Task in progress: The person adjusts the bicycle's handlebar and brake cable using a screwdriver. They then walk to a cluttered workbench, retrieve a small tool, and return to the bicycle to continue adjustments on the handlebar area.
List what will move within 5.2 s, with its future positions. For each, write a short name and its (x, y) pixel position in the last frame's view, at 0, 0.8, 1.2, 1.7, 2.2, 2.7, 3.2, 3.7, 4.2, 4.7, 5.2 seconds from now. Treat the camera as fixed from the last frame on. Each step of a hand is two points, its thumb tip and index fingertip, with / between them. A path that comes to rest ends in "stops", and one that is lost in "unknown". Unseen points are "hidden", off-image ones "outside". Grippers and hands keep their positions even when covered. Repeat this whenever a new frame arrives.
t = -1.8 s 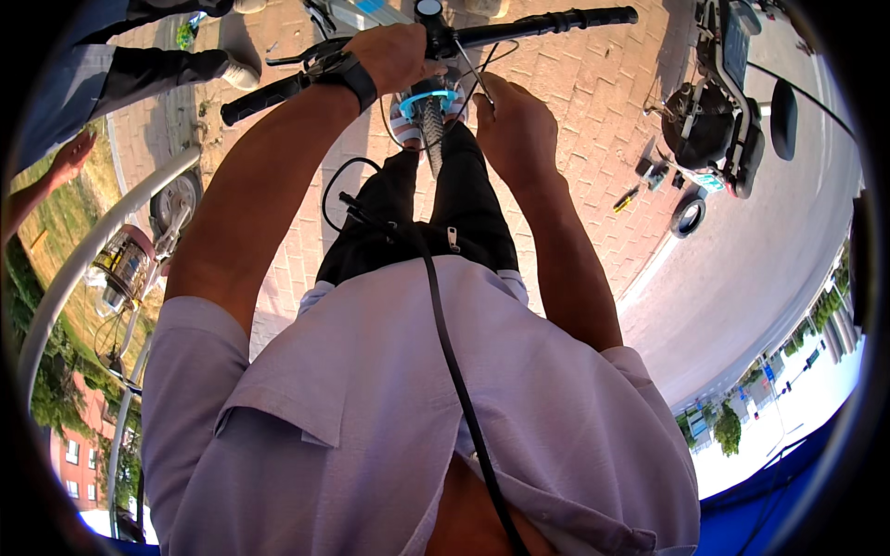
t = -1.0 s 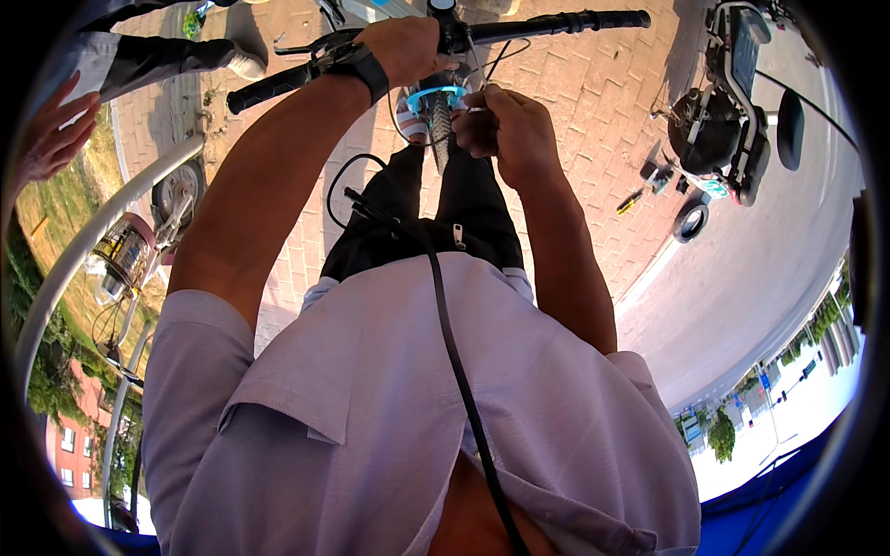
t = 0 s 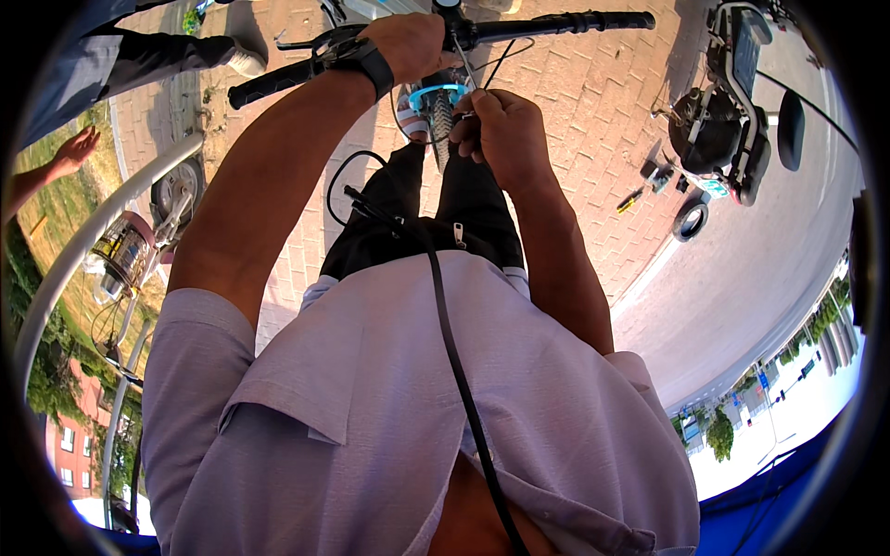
metal hex-key screwdriver: (469, 75) (467, 70) (483, 81) (470, 73) (463, 75) (471, 77) (471, 68) (467, 70) (485, 70) stops
right hand: (478, 93)/(459, 111) (482, 87)/(463, 97) (478, 98)/(488, 99) (480, 93)/(457, 104) (473, 88)/(462, 85) (474, 102)/(484, 92) (472, 113)/(487, 97) (479, 90)/(460, 97) (491, 94)/(479, 103) (493, 86)/(483, 91) (502, 76)/(488, 95)

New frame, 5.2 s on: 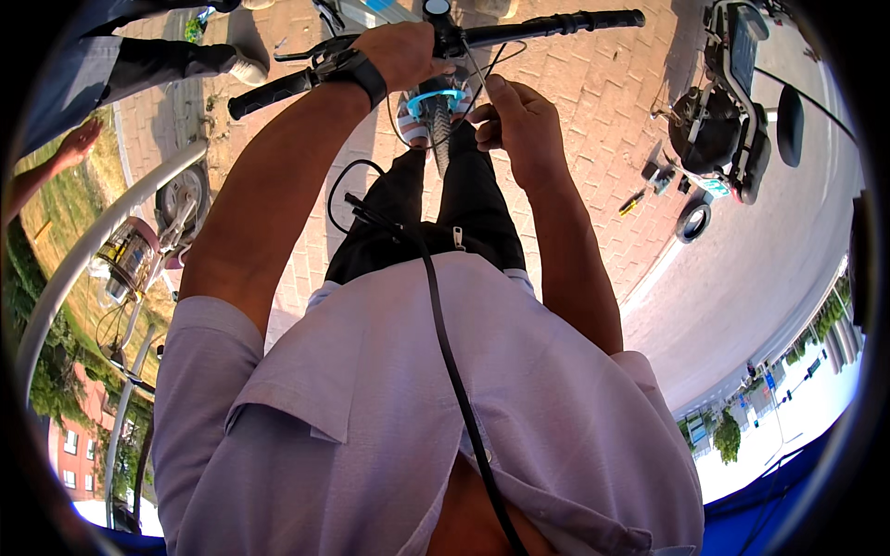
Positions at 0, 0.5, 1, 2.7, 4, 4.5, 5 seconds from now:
metal hex-key screwdriver: (478, 69) (487, 73) (488, 79) (477, 89) (522, 47) (509, 30) (482, 26)
right hand: (491, 79)/(479, 98) (513, 88)/(503, 83) (489, 102)/(503, 106) (473, 113)/(461, 129) (484, 58)/(476, 57) (478, 47)/(483, 49) (465, 45)/(480, 48)

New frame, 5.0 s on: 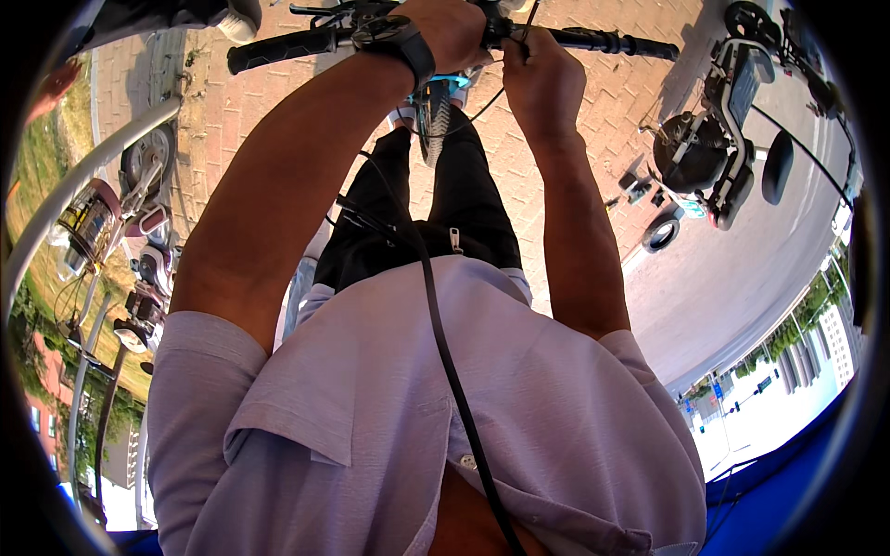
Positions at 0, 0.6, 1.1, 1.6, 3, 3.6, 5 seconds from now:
metal hex-key screwdriver: (528, 25) (537, 16) (537, 59) (534, 63) (450, 55) (453, 61) (439, 69)
left hand: (485, 55)/(461, 32) (482, 56)/(456, 28) (479, 60)/(451, 34) (478, 56)/(452, 26) outside/(469, 43) outside/(469, 47) (444, 33)/(431, 31)
right hand: (506, 40)/(520, 46) (525, 17)/(545, 34) (557, 47)/(537, 47) (534, 72)/(553, 74) (442, 49)/(424, 53) (467, 49)/(451, 55) (451, 53)/(438, 71)

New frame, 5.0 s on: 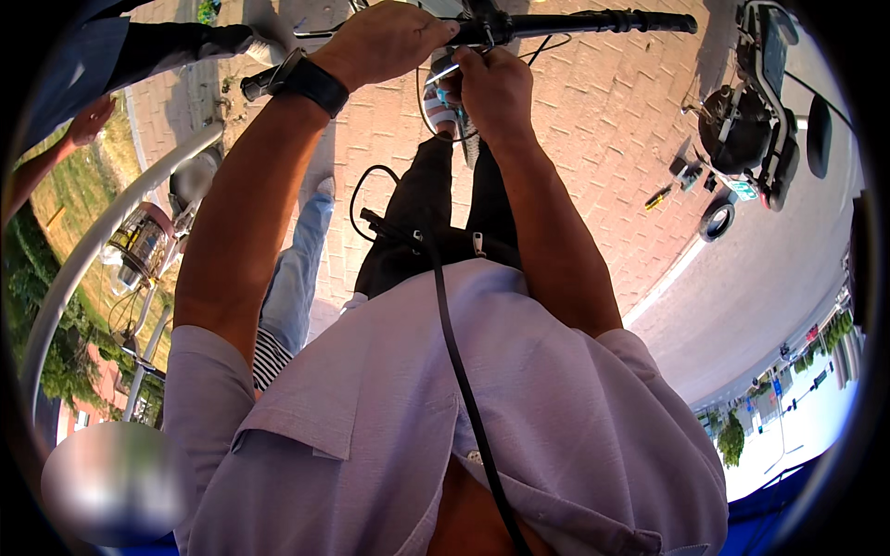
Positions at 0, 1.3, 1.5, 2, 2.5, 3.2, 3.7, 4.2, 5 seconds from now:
metal hex-key screwdriver: (453, 68) (536, 11) (538, 42) (471, 74) (408, 42) (458, 28) (462, 31) (399, 83) (489, 71)
left hand: (449, 32)/(439, 32) (465, 42)/(439, 37) (459, 42)/(433, 34) (463, 43)/(433, 32) outside/(441, 8) outside/(442, 19) outside/(437, 8) outside/(438, 4) (457, 46)/(440, 39)
right hand: (463, 51)/(453, 70) outside/(525, 19) (552, 17)/(537, 37) (466, 80)/(445, 95) (402, 39)/(379, 41) (474, 33)/(448, 31) (476, 31)/(449, 30) (432, 59)/(404, 75) (477, 66)/(478, 83)

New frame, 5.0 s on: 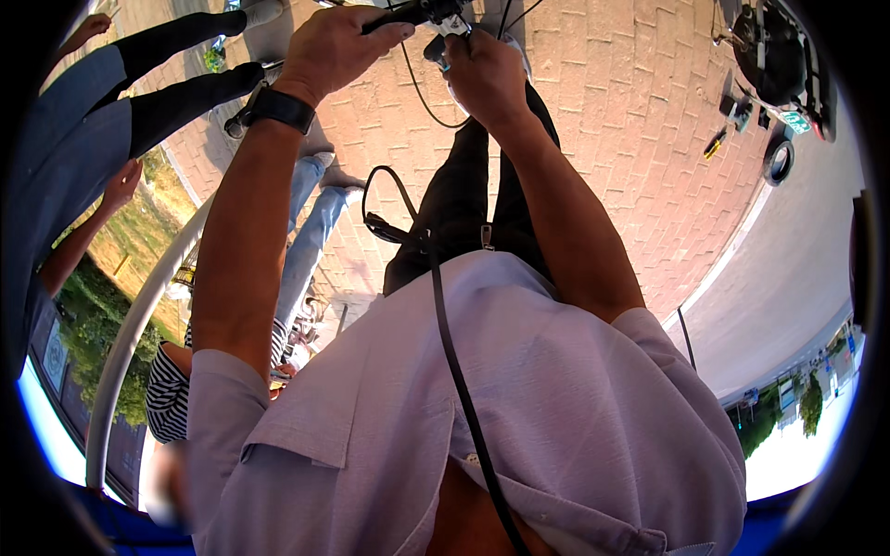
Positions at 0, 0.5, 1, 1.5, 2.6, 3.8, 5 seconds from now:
metal hex-key screwdriver: (464, 42) (465, 36) (464, 30) (468, 48) (456, 0) (494, 35) (414, 65)
right hand: (449, 41)/(460, 58) (460, 41)/(473, 52) (457, 45)/(469, 51) (451, 59)/(461, 75) outside/(460, 27) (510, 27)/(486, 49) (434, 37)/(415, 59)

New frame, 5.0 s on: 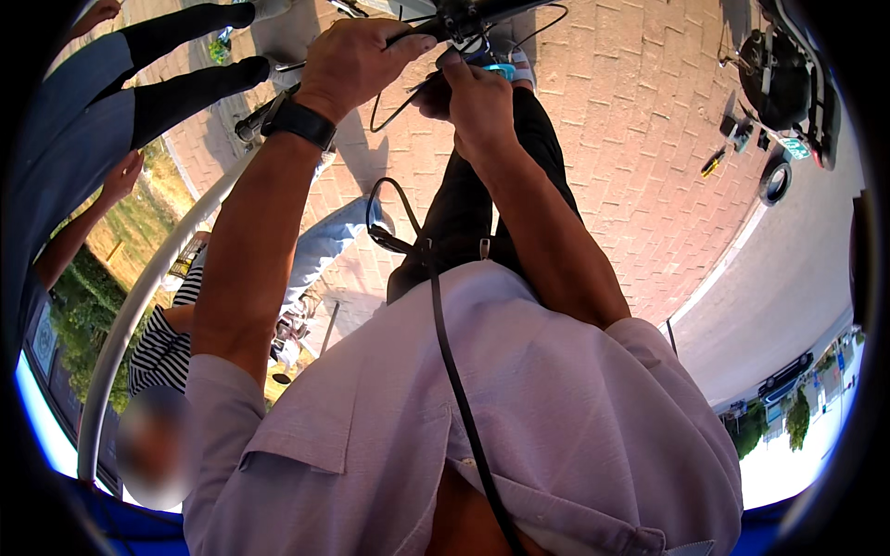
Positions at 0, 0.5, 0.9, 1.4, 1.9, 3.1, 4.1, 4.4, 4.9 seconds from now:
metal hex-key screwdriver: (428, 83) (439, 89) (427, 85) (451, 76) (437, 73) (425, 26) (472, 0) (519, 25) (534, 35)
left hand: (432, 46)/(408, 41) (425, 48)/(404, 41) (429, 47)/(410, 40) (428, 46)/(407, 39) (429, 46)/(407, 39) (394, 22)/(403, 34) (428, 49)/(404, 44) stops
right hand: (450, 56)/(429, 77) (423, 89)/(416, 89) (402, 86)/(407, 86) (437, 92)/(468, 126) (412, 76)/(404, 98) (441, 11)/(410, 22) outside/(498, 4) outside/(539, 11) (557, 14)/(544, 29)

